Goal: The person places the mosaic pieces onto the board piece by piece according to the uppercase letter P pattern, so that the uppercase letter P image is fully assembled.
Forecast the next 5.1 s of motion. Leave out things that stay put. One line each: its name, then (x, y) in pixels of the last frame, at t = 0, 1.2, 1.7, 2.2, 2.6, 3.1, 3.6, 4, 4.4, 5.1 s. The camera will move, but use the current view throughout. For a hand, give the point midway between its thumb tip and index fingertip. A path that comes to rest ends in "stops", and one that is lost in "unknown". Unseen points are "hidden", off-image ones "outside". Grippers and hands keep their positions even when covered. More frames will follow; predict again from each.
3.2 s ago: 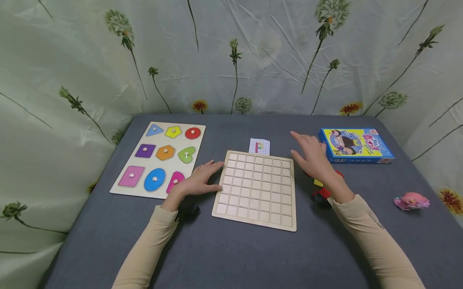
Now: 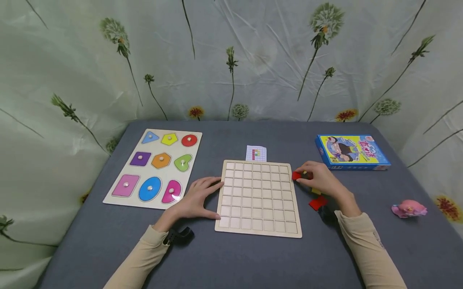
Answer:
red square tile: (296, 176) (275, 173) (267, 173) (260, 175) (256, 173) (251, 174) (248, 173) stops
right hand: (295, 178) (273, 175) (265, 176) (258, 177) (254, 176) (249, 176) (246, 176) (246, 174) (248, 172) (261, 174)

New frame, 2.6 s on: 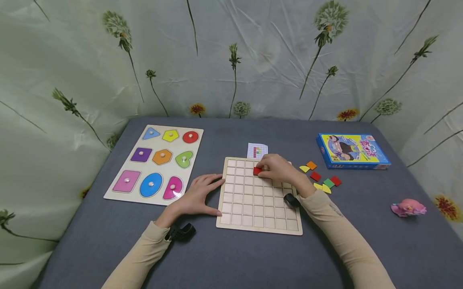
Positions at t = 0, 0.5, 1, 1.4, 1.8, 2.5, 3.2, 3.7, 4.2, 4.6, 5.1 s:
right hand: (255, 173) (250, 173) (248, 173) (247, 172) (250, 170) (263, 172) (284, 176) (294, 179) (305, 179) (312, 178) (315, 178)

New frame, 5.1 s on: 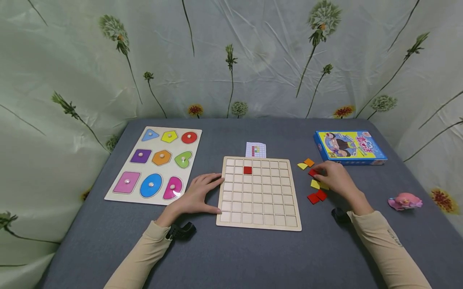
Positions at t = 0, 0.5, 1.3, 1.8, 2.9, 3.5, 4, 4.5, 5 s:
red square tile: (313, 173) (312, 173) (311, 173) (306, 173) (285, 174) (274, 174) (262, 176) (254, 178) (251, 179)
right hand: (313, 175) (312, 175) (311, 175) (307, 176) (285, 175) (273, 175) (261, 177) (254, 179) (250, 180)

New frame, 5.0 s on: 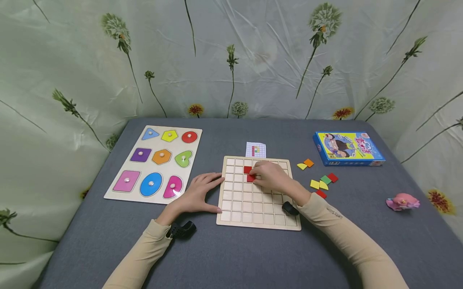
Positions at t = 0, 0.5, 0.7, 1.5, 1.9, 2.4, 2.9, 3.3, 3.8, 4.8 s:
right hand: (250, 179) (247, 179) (247, 179) (253, 180) (264, 179) (280, 182) (292, 187) (301, 191) (309, 195) (308, 199)

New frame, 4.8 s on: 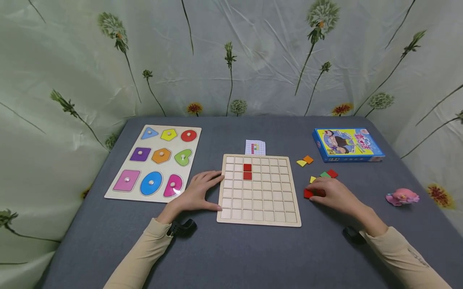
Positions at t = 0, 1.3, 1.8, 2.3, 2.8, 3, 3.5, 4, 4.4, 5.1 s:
red square tile: (308, 193) (281, 188) (270, 186) (261, 185) (257, 185) (257, 186) (252, 186) (248, 186) stops
right hand: (308, 196) (279, 190) (267, 189) (259, 188) (254, 189) (255, 188) (250, 189) (245, 189) (248, 187) (271, 185)

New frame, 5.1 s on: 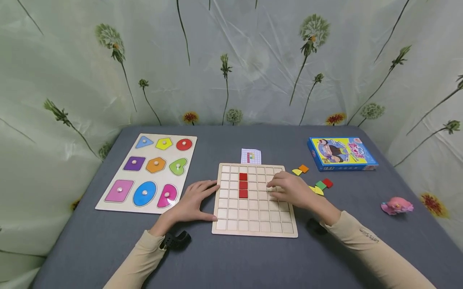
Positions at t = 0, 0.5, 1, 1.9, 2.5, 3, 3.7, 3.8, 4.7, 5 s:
red square tile: hidden hidden hidden (316, 200) (315, 200) (310, 199) (299, 200) (298, 200) (279, 202) (271, 203)
right hand: (267, 193) (284, 194) (298, 198) (315, 202) (315, 202) (311, 201) (298, 203) (297, 203) (277, 205) (269, 205)

